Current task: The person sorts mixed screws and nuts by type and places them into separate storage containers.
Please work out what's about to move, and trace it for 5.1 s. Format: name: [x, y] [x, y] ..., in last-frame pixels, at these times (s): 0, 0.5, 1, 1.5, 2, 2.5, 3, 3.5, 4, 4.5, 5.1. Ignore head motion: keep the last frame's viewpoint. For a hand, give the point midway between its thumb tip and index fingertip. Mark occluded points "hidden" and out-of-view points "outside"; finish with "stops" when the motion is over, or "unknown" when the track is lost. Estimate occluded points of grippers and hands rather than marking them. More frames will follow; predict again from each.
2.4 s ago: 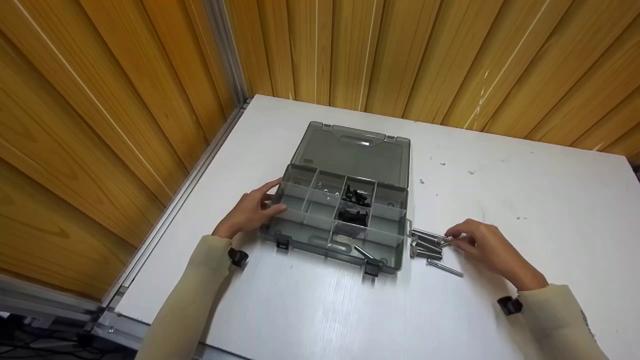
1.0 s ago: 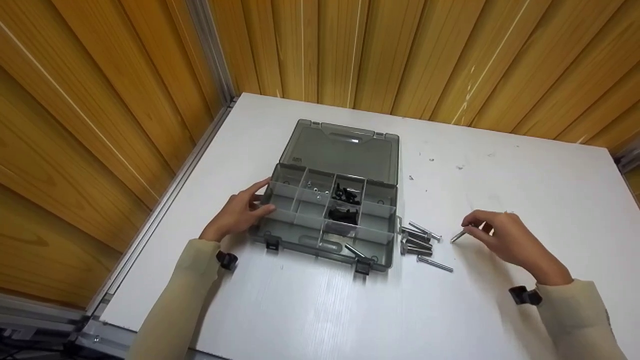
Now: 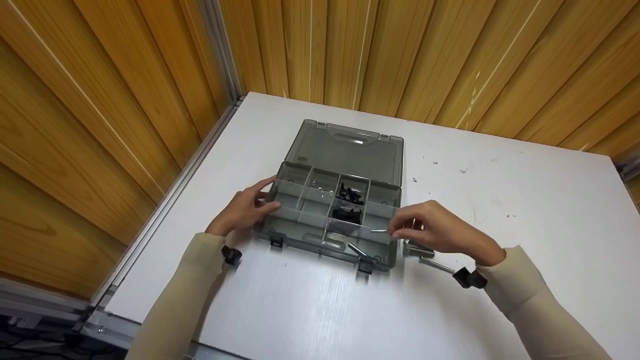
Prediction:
long thin silver bolt: [381, 231] [361, 240] [361, 243] [360, 245] [362, 247] stops
right hand: [398, 241] [379, 247] [378, 253] [379, 262] [390, 262] [389, 262] [397, 222] [412, 203] [407, 209] [401, 213] [402, 212]

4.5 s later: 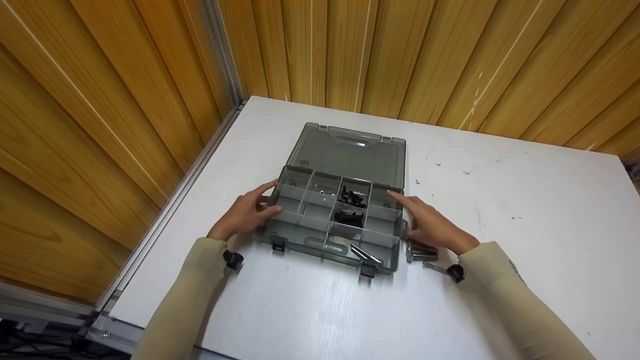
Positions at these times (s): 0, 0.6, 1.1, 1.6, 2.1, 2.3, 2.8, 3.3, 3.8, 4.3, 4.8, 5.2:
long thin silver bolt: hidden hidden [421, 208] [413, 201] [401, 195] [393, 198] [368, 218] [362, 243] [363, 245] stops
right hand: [404, 215] [405, 215] [418, 212] [413, 212] [399, 202] [392, 205] [380, 225] [379, 253] [381, 259] [382, 264] [387, 265] [381, 253]

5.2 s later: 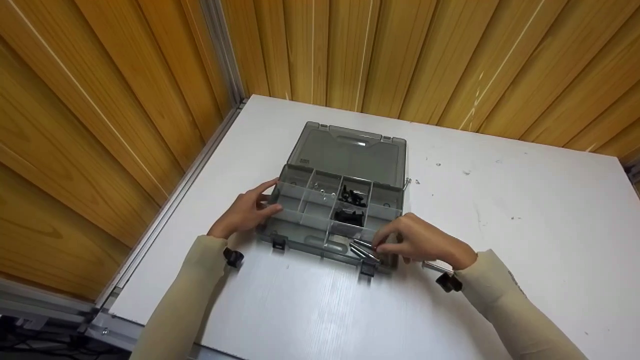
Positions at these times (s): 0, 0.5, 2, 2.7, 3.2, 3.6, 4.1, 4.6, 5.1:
long thin silver bolt: [407, 184] hidden [409, 197] [422, 199] [440, 197] [413, 212] [384, 227] [369, 244] [360, 242]
right hand: [381, 252] [402, 197] [415, 196] [433, 201] [444, 200] [430, 213] [405, 234] [387, 252] [382, 256]

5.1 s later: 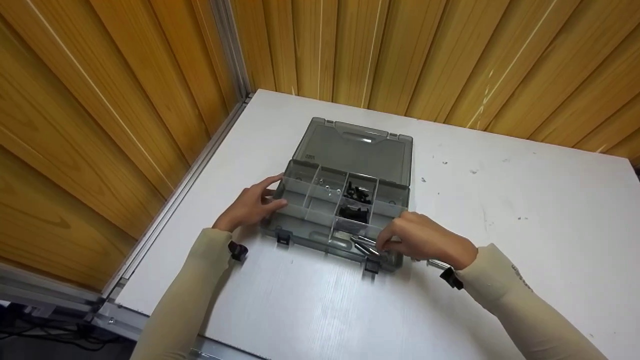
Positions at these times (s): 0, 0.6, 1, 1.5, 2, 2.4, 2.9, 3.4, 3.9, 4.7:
long thin silver bolt: [437, 264] [437, 264] [437, 264] [437, 264] [435, 264] [434, 264] [434, 263] [437, 261] [435, 261] [393, 241]
right hand: [386, 254] [398, 261] [398, 260] [401, 244] [430, 253] [441, 270] [440, 270] [439, 266] [440, 259] [411, 250]

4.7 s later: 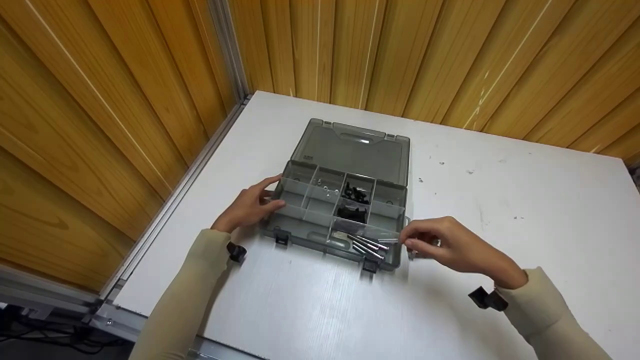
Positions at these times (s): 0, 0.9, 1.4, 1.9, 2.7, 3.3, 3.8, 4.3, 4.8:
long thin silver bolt: [391, 240] [373, 243] stops
right hand: [409, 249] [390, 256] [389, 259] [392, 260] [391, 243] [422, 227] [430, 236] [429, 237] [437, 236]

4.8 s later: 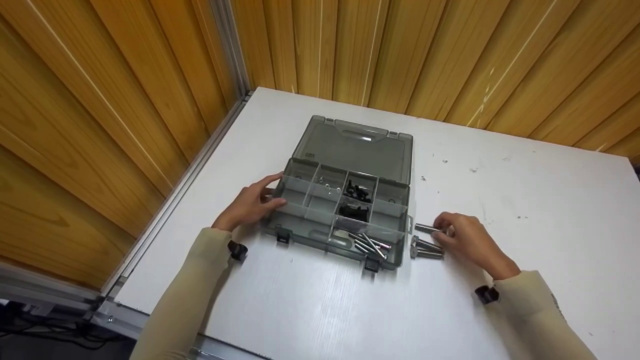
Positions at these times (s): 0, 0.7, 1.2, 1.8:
thick silver hex bolt: [429, 229] [436, 230] [432, 213] [368, 213]
right hand: [440, 236] [445, 240] [435, 216] [378, 221]

